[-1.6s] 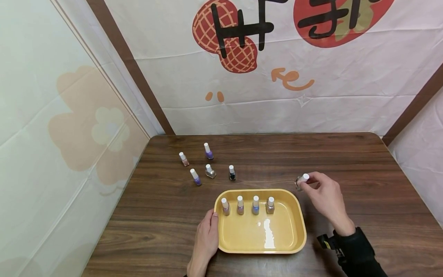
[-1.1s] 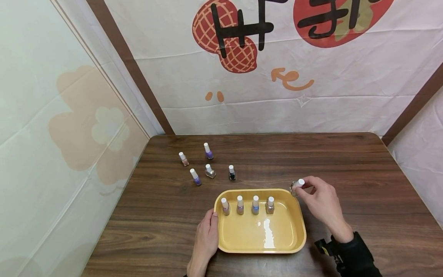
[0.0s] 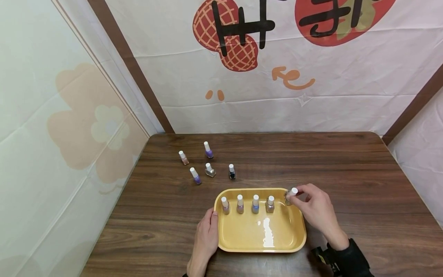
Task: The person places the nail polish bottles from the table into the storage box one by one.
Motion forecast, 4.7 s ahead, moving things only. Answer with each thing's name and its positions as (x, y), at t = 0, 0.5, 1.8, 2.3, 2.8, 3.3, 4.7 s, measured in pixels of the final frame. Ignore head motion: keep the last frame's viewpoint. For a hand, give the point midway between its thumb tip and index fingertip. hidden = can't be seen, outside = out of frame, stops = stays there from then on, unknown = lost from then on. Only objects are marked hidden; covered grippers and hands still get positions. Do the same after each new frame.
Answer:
gray-green nail polish bottle with white cap: (291, 195) (289, 198) (285, 204) stops
right hand: (281, 195) (280, 198) (276, 204) (276, 204) (276, 204) (276, 204) (285, 189)

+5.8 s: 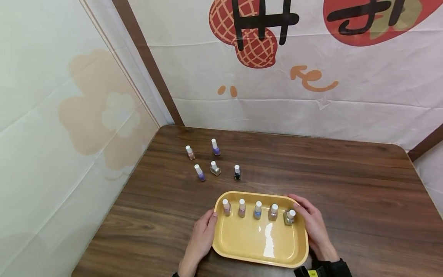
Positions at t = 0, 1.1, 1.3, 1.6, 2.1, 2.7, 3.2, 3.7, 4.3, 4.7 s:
purple nail polish bottle with white cap: (200, 172) (200, 173) (199, 172) (200, 172) (200, 172) (200, 173) (200, 174) (198, 178) (198, 186) (199, 193)
left hand: (209, 210) (188, 172) (191, 172) (193, 172) (193, 172) (193, 172) (193, 174) (191, 179) (191, 187) (192, 193)

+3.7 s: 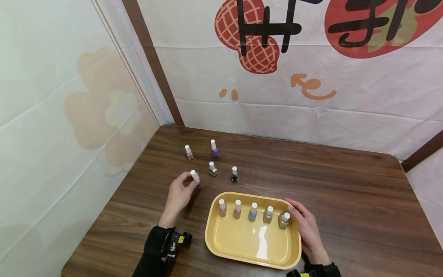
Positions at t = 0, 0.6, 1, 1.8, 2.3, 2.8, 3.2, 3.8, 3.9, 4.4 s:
purple nail polish bottle with white cap: (196, 178) (196, 185) (196, 191) (202, 204) (207, 210) (212, 216) (214, 221) (216, 224) stops
left hand: (189, 178) (189, 186) (190, 191) (195, 203) (200, 211) (205, 216) (208, 221) (209, 225) stops

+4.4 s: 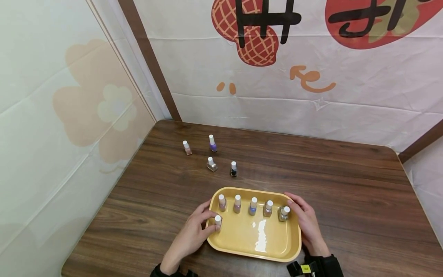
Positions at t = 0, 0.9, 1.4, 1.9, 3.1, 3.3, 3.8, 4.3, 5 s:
left hand: (211, 223) (211, 225) (209, 226) (209, 226) (209, 223) (204, 213) (195, 185) (197, 169) (202, 162)

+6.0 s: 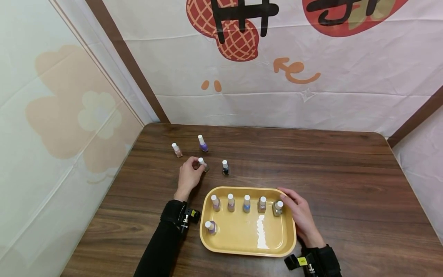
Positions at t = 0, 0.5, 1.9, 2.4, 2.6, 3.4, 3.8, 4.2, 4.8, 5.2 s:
silver nail polish bottle with white cap: (203, 164) (203, 164) (203, 165) (203, 164) (203, 164) (205, 166) (205, 170) (205, 174) (205, 180) (204, 184)
left hand: (194, 162) (194, 162) (194, 163) (194, 162) (195, 162) (197, 166) (197, 168) (198, 172) (197, 177) (197, 181)

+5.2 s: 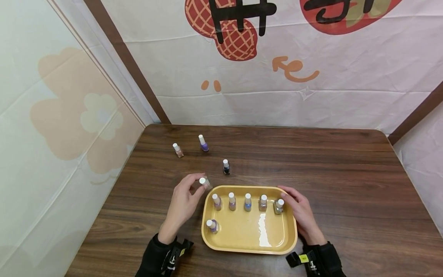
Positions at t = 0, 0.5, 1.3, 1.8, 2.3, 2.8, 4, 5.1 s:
silver nail polish bottle with white cap: (205, 183) (206, 186) (218, 201) (225, 212) (231, 219) (232, 224) stops
left hand: (197, 180) (200, 185) (213, 202) (219, 212) (224, 218) (225, 222) stops

